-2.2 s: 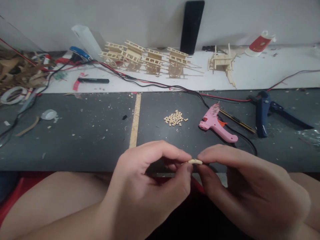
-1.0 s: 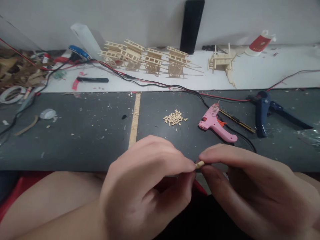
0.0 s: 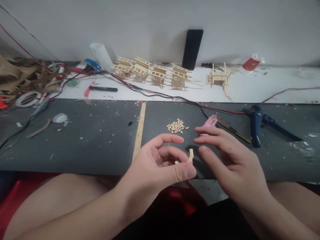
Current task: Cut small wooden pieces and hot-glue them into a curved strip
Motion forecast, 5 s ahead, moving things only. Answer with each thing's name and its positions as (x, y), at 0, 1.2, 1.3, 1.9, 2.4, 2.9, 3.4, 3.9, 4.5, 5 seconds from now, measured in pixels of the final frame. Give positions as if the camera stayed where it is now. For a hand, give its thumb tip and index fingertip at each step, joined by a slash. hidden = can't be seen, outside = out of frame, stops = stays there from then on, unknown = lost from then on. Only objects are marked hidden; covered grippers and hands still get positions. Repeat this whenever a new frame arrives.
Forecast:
curved segmented wooden strip: (189, 159) (200, 164) (200, 164) (200, 164) (199, 162) (198, 163) (195, 157) (192, 155) (194, 159) (194, 160)
left hand: (200, 178)/(183, 143) (208, 177)/(197, 165) (207, 176)/(197, 164) (206, 178)/(198, 166) (202, 166)/(196, 163) (204, 174)/(199, 165) (196, 157)/(191, 157) (203, 164)/(191, 157) (202, 176)/(193, 162) (202, 178)/(193, 163)
right hand: (202, 145)/(197, 142) (204, 163)/(204, 170) (204, 163)/(205, 170) (207, 162)/(206, 173) (206, 161)/(205, 170) (205, 162)/(203, 172) (209, 157)/(202, 167) (204, 155)/(200, 154) (201, 160)/(198, 164) (202, 160)/(199, 167)

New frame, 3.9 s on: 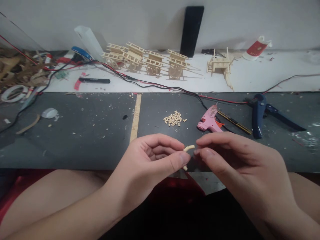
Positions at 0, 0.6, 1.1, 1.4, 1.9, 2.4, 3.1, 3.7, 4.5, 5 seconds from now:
curved segmented wooden strip: (187, 149) (190, 153) (190, 154) (190, 156) (195, 159) (192, 150) (147, 130) hidden (165, 137) (175, 144)
yellow and black utility knife: (234, 123) (234, 123) (234, 123) (234, 123) (234, 123) (234, 123) (234, 123) (280, 108) hidden hidden
left hand: (199, 158)/(186, 151) (198, 171)/(188, 156) (198, 173)/(189, 158) (193, 166)/(188, 160) (187, 159)/(193, 171) (175, 153)/(188, 156) (131, 134)/(138, 141) unknown
right hand: (201, 149)/(196, 147) (198, 154)/(194, 159) (198, 154)/(195, 161) (201, 156)/(196, 163) (202, 158)/(197, 162) (229, 119)/(221, 119) (248, 102)/(251, 95) (245, 106)/(250, 103) (231, 114)/(251, 64) (205, 137)/(199, 124)

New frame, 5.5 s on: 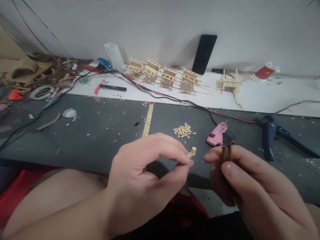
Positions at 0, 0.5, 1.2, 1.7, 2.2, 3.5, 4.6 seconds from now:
curved segmented wooden strip: (191, 153) (184, 149) (183, 159) (183, 159) (184, 159) (193, 164) (193, 164)
yellow and black utility knife: (227, 163) (221, 163) (203, 168) (203, 168) (203, 168) (207, 175) (211, 179)
left hand: (183, 160)/(191, 168) (194, 168)/(183, 151) (199, 170)/(192, 149) (200, 168)/(192, 150) (198, 168)/(192, 150) (200, 170)/(200, 155) (202, 171)/(201, 156)
right hand: (219, 161)/(205, 166) (215, 161)/(202, 174) (200, 169)/(195, 186) (200, 169)/(206, 198) (201, 167)/(212, 205) (202, 174)/(220, 214) (204, 179)/(214, 214)

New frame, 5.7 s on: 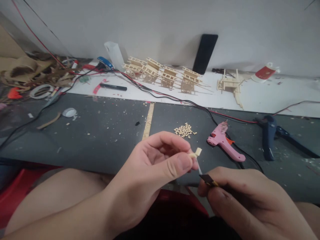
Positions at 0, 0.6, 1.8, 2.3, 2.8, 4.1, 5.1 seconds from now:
curved segmented wooden strip: (194, 155) (176, 135) (208, 170) (208, 169) (200, 163) (204, 170) (208, 178)
yellow and black utility knife: (214, 183) (193, 154) (205, 157) stops
left hand: (204, 160)/(191, 156) (181, 132)/(175, 134) (214, 178)/(206, 166) (212, 177)/(203, 163) (199, 148)/(203, 157) (211, 181)/(203, 176) (206, 176)/(209, 186)
right hand: (187, 204)/(195, 191) (195, 157)/(190, 158) (209, 172)/(208, 173) (209, 170)/(205, 177) (207, 164)/(207, 168) (212, 171)/(204, 175) (212, 179)/(207, 181)

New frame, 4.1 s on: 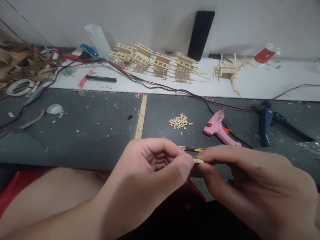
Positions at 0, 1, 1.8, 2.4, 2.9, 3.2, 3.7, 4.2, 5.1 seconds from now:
curved segmented wooden strip: (198, 161) (201, 170) (200, 173) (207, 175) (207, 176) (206, 176) (203, 178) (203, 179) (206, 181)
left hand: (204, 173)/(195, 169) (199, 168)/(202, 179) (194, 166)/(199, 181) (197, 173)/(212, 184) (186, 178)/(213, 181) (186, 181)/(211, 180) (196, 180)/(210, 179) (192, 176)/(209, 188) (195, 171)/(204, 180)
right hand: (206, 162)/(197, 167) (206, 171)/(200, 174) (203, 174)/(199, 177) (211, 176)/(205, 175) (214, 185)/(203, 179) (212, 183)/(200, 176) (219, 181)/(208, 179) (213, 178)/(204, 184) (209, 184)/(205, 185)

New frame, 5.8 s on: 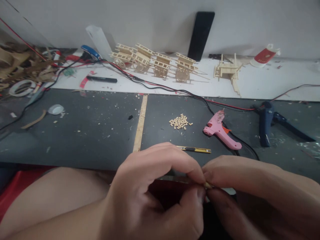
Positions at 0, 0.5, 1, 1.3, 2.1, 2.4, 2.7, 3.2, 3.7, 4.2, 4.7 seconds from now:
curved segmented wooden strip: (207, 185) (211, 181) (199, 171) (204, 172) (203, 172) (198, 162) (202, 163) (206, 166) (192, 150) (168, 132) (170, 142)
yellow and black utility knife: (189, 149) (189, 149) (189, 149) (189, 149) (189, 149) (189, 149) (189, 149) (189, 149) (189, 149) (188, 149) (210, 137)
left hand: (195, 173)/(207, 189) (201, 167)/(208, 185) (188, 171)/(208, 173) (188, 169)/(220, 182) (189, 171)/(207, 176) (194, 171)/(198, 148) (195, 163)/(205, 169) (192, 171)/(215, 172) (187, 162)/(197, 142) (166, 130)/(169, 120) (168, 142)/(172, 133)
right hand: (194, 184)/(193, 165) (216, 179)/(209, 175) (210, 175)/(203, 173) (209, 174)/(204, 174) (204, 173)/(199, 174) (212, 167)/(206, 171) (211, 163)/(203, 171) (209, 167)/(204, 172) (197, 153)/(193, 140) (191, 149)/(189, 146) (213, 142)/(216, 152)

